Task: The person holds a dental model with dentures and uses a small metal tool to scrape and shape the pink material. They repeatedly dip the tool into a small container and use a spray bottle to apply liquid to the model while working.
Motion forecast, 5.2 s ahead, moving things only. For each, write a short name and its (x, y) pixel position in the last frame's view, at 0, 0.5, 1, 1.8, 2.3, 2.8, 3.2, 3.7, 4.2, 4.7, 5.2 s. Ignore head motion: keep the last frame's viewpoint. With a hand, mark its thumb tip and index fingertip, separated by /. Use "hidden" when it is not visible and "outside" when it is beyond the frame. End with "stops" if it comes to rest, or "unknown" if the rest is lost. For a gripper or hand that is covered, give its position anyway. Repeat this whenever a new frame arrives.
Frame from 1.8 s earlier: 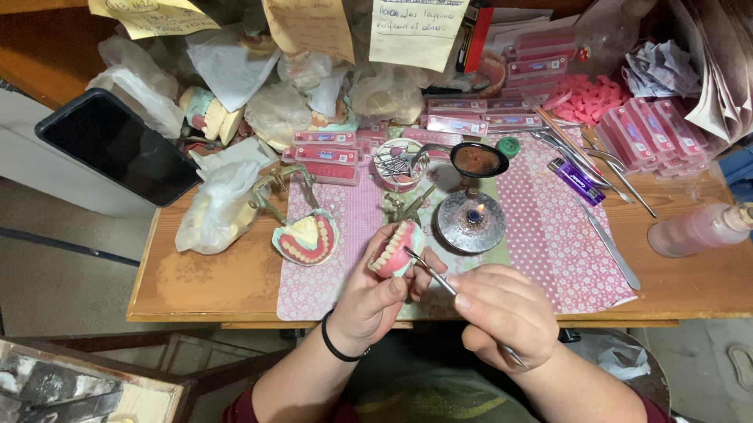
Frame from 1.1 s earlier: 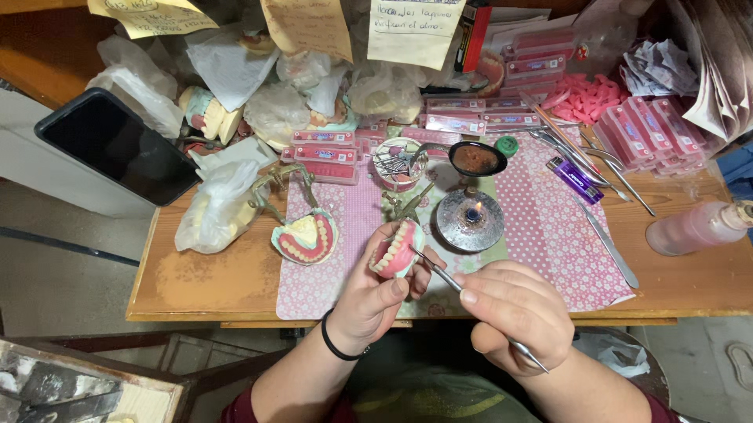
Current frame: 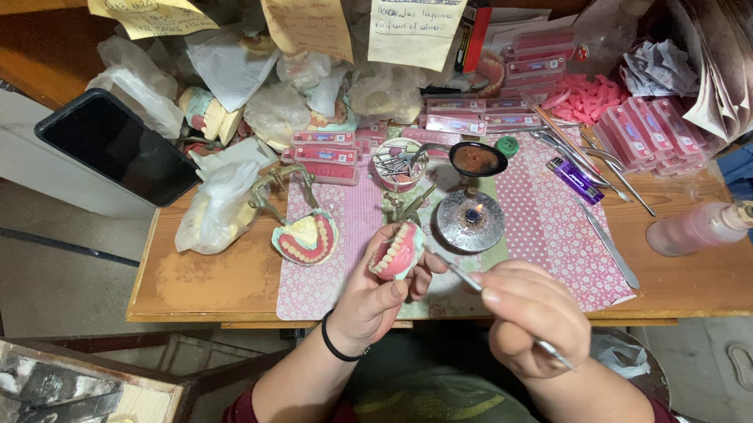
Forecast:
upper denture model on metal articulator arm: (398, 251) (394, 249) (398, 248) (401, 248) (401, 249) (387, 252) (367, 262) (327, 292) (206, 287) (193, 265) (201, 245)
lower denture model on metal articulator base: (306, 239) (306, 239) (306, 239) (306, 239) (306, 239) (306, 239) (306, 239) (306, 239) (306, 239) (309, 242) (306, 260)
thin metal wax carving tool: (497, 305) (532, 226) (537, 246) (565, 211) (579, 199) (549, 235) (555, 238) (538, 238) stops
left hand: (402, 289)/(411, 233) (399, 284)/(408, 227) (402, 282)/(410, 228) (406, 283)/(413, 230) (411, 286)/(412, 230) (410, 289)/(389, 231) (378, 306)/(367, 237) (271, 334)/(357, 304) (245, 293)/(261, 328) (222, 274)/(233, 235) (249, 242)/(235, 216)
right hand: (508, 341)/(486, 298) (543, 215)/(528, 219) (549, 240)/(525, 236) (571, 199)/(558, 197) (582, 195)/(574, 187) (548, 240)/(541, 230) (551, 234)/(548, 232) (399, 262)/(365, 242) (318, 289)/(298, 253) (317, 218)/(316, 178) (319, 219)/(318, 214)

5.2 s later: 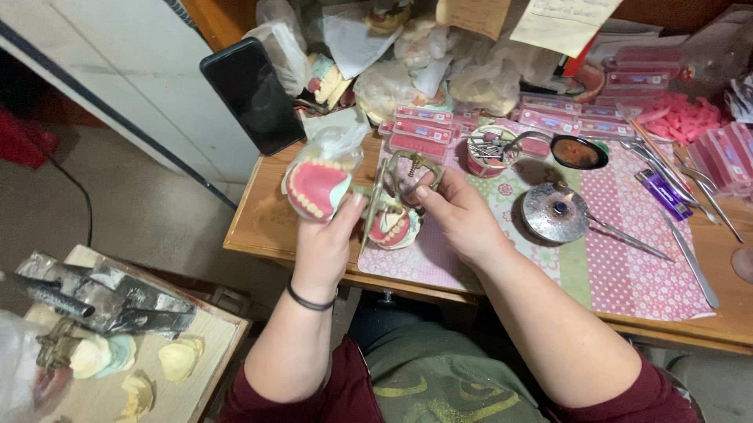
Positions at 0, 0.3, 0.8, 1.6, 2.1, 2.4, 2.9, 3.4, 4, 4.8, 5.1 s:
upper denture model on metal articulator arm: (316, 188) (358, 155) (438, 149) (444, 179) (433, 168) (436, 177) (442, 175) (412, 153) (444, 212) (443, 209) (449, 203)
lower denture model on metal articulator base: (392, 224) (435, 247) (466, 271) (460, 274) (457, 273) (456, 274) (458, 270) (445, 240) (450, 242) (449, 240) (453, 235)
left hand: (358, 193)/(347, 169) (394, 164)/(374, 145) (472, 176)/(462, 145) (464, 206)/(470, 181) (455, 197)/(453, 171) (455, 196)/(461, 164) (456, 194)/(467, 160) (436, 163)/(440, 135) (439, 191)/(459, 181) (410, 185)/(445, 181) (450, 280)/(446, 171)
right hand: (418, 186)/(416, 182) (452, 182)/(440, 189) (521, 169)/(453, 218) (505, 192)/(465, 195) (507, 192)/(449, 195) (507, 183)/(456, 200) (497, 183)/(452, 197) (461, 280)/(462, 204) (463, 264)/(464, 209) (456, 265)/(462, 210) (459, 256)/(471, 209)

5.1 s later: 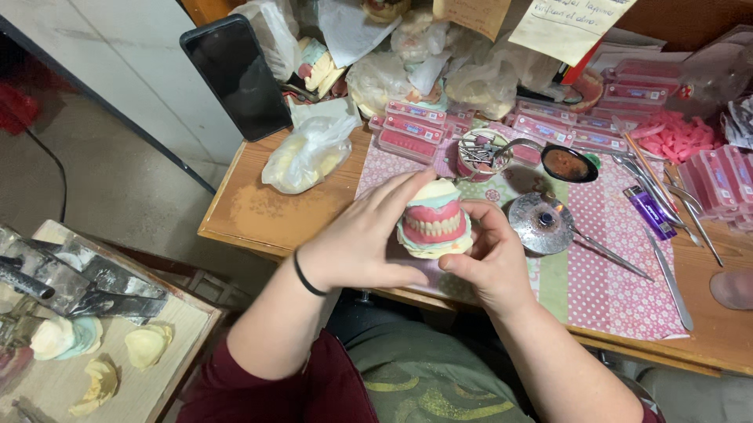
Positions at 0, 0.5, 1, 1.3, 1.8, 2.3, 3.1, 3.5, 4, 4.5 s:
upper denture model on metal articulator arm: (433, 207) (433, 211) (430, 214) (428, 215) (428, 217) (433, 213) (442, 215) (448, 210) (438, 202) (401, 122)
left hand: (426, 287)/(431, 173) (436, 248)/(435, 178) (442, 248)/(430, 181) (441, 251)/(427, 187) (440, 254)/(426, 188) (443, 258)/(423, 184) (442, 255)/(437, 185) (422, 265)/(445, 191) (408, 187)/(428, 173) (410, 154)/(396, 133)
right hand: (439, 262)/(456, 214) (434, 267)/(459, 216) (423, 271)/(477, 213) (426, 269)/(477, 216) (427, 271)/(475, 215) (456, 264)/(430, 222) (462, 265)/(426, 221) (450, 262)/(446, 207) (433, 276)/(445, 208) (428, 288)/(451, 208)

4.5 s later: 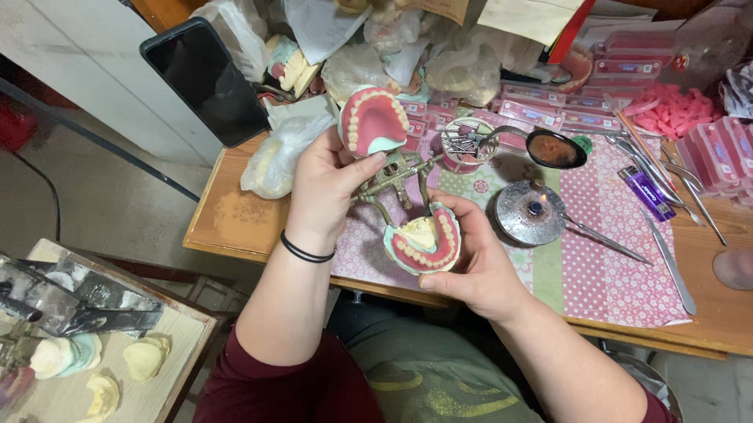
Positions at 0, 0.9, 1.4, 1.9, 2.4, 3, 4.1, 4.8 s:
upper denture model on metal articulator arm: (374, 121) (431, 146) (410, 139) (411, 120) (387, 154) (402, 153) (445, 120) (453, 143)
lower denture model on metal articulator base: (424, 241) (413, 233) (409, 231) (420, 226) (426, 227) (426, 209) (449, 223) (461, 240)
thin metal wax carving tool: (608, 240) (608, 240) (608, 240) (596, 239) (621, 247) (606, 227) (635, 186) (634, 218)
left hand: (386, 153)/(370, 132) (394, 191)/(409, 166) (399, 171)/(421, 143) (393, 160)/(423, 124) (369, 176)/(439, 143) (386, 184)/(425, 136) (431, 146)/(457, 149) (440, 180)/(455, 164)
right hand: (413, 290)/(434, 206) (411, 275)/(428, 194) (432, 275)/(473, 195) (594, 248)/(603, 246) (626, 238)/(626, 221) (593, 220)/(587, 207) (646, 177)/(627, 178) (644, 214)/(626, 210)

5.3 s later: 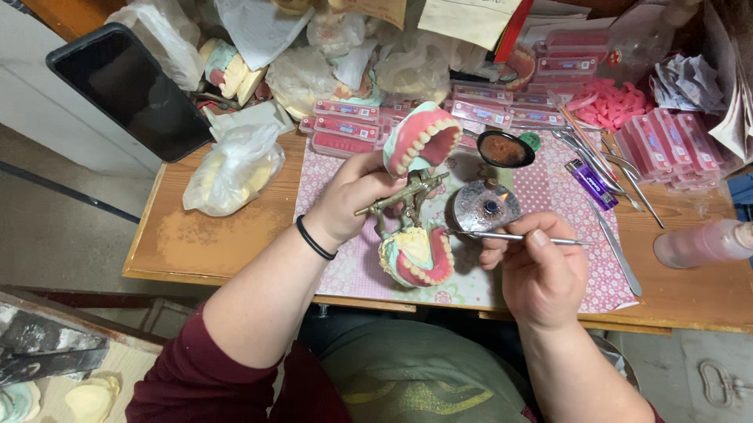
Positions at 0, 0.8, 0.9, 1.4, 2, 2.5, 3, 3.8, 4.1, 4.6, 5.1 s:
upper denture model on metal articulator arm: (422, 140) (396, 141) (391, 142) (377, 137) (380, 124) (412, 119) (445, 137) (443, 136) (442, 136) (436, 133) (425, 120)
lower denture model on metal articulator base: (416, 255) (415, 254) (416, 254) (416, 251) (405, 239) (394, 242) (391, 253) stops
thin metal wax carving tool: (515, 237) (517, 242) (514, 242) (509, 245) (551, 218) (549, 219) (483, 248) (476, 256) (474, 257) (487, 250) (538, 231)
left hand: (404, 191)/(410, 185) (397, 179)/(400, 162) (394, 176)/(397, 153) (392, 178)/(392, 140) (376, 170)/(396, 143) (389, 163)/(406, 155) (402, 172)/(413, 166) (405, 170)/(414, 169) (402, 171)/(409, 169) (405, 169)/(416, 168) (400, 161)/(411, 157)
right hand: (537, 236)/(517, 229) (539, 244)/(518, 238) (536, 243)/(513, 237) (535, 247)/(510, 239) (568, 216)/(548, 209) (568, 214)/(546, 209) (481, 251)/(468, 241) (469, 259)/(456, 251) (467, 262)/(455, 253) (490, 254)/(472, 244) (539, 224)/(520, 216)

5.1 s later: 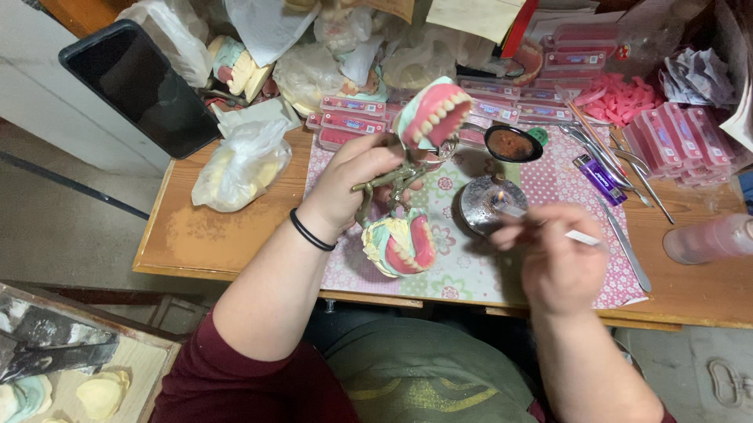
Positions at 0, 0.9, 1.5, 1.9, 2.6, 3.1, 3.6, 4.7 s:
upper denture model on metal articulator arm: (433, 115) (444, 119) (456, 132) (456, 130) (455, 131) (451, 129) stops
thin metal wax carving tool: (547, 227) (534, 226) (486, 244) (481, 249) (479, 255) (483, 259) stops
left hand: (408, 157)/(419, 152) (409, 154)/(420, 153) (417, 165)/(426, 166) stops
right hand: (548, 220)/(529, 212) (558, 221)/(531, 218) (489, 246)/(469, 237) (480, 253)/(461, 244) (473, 259)/(457, 251) (478, 266)/(462, 258) (479, 265)/(465, 255) (490, 265)/(467, 255)

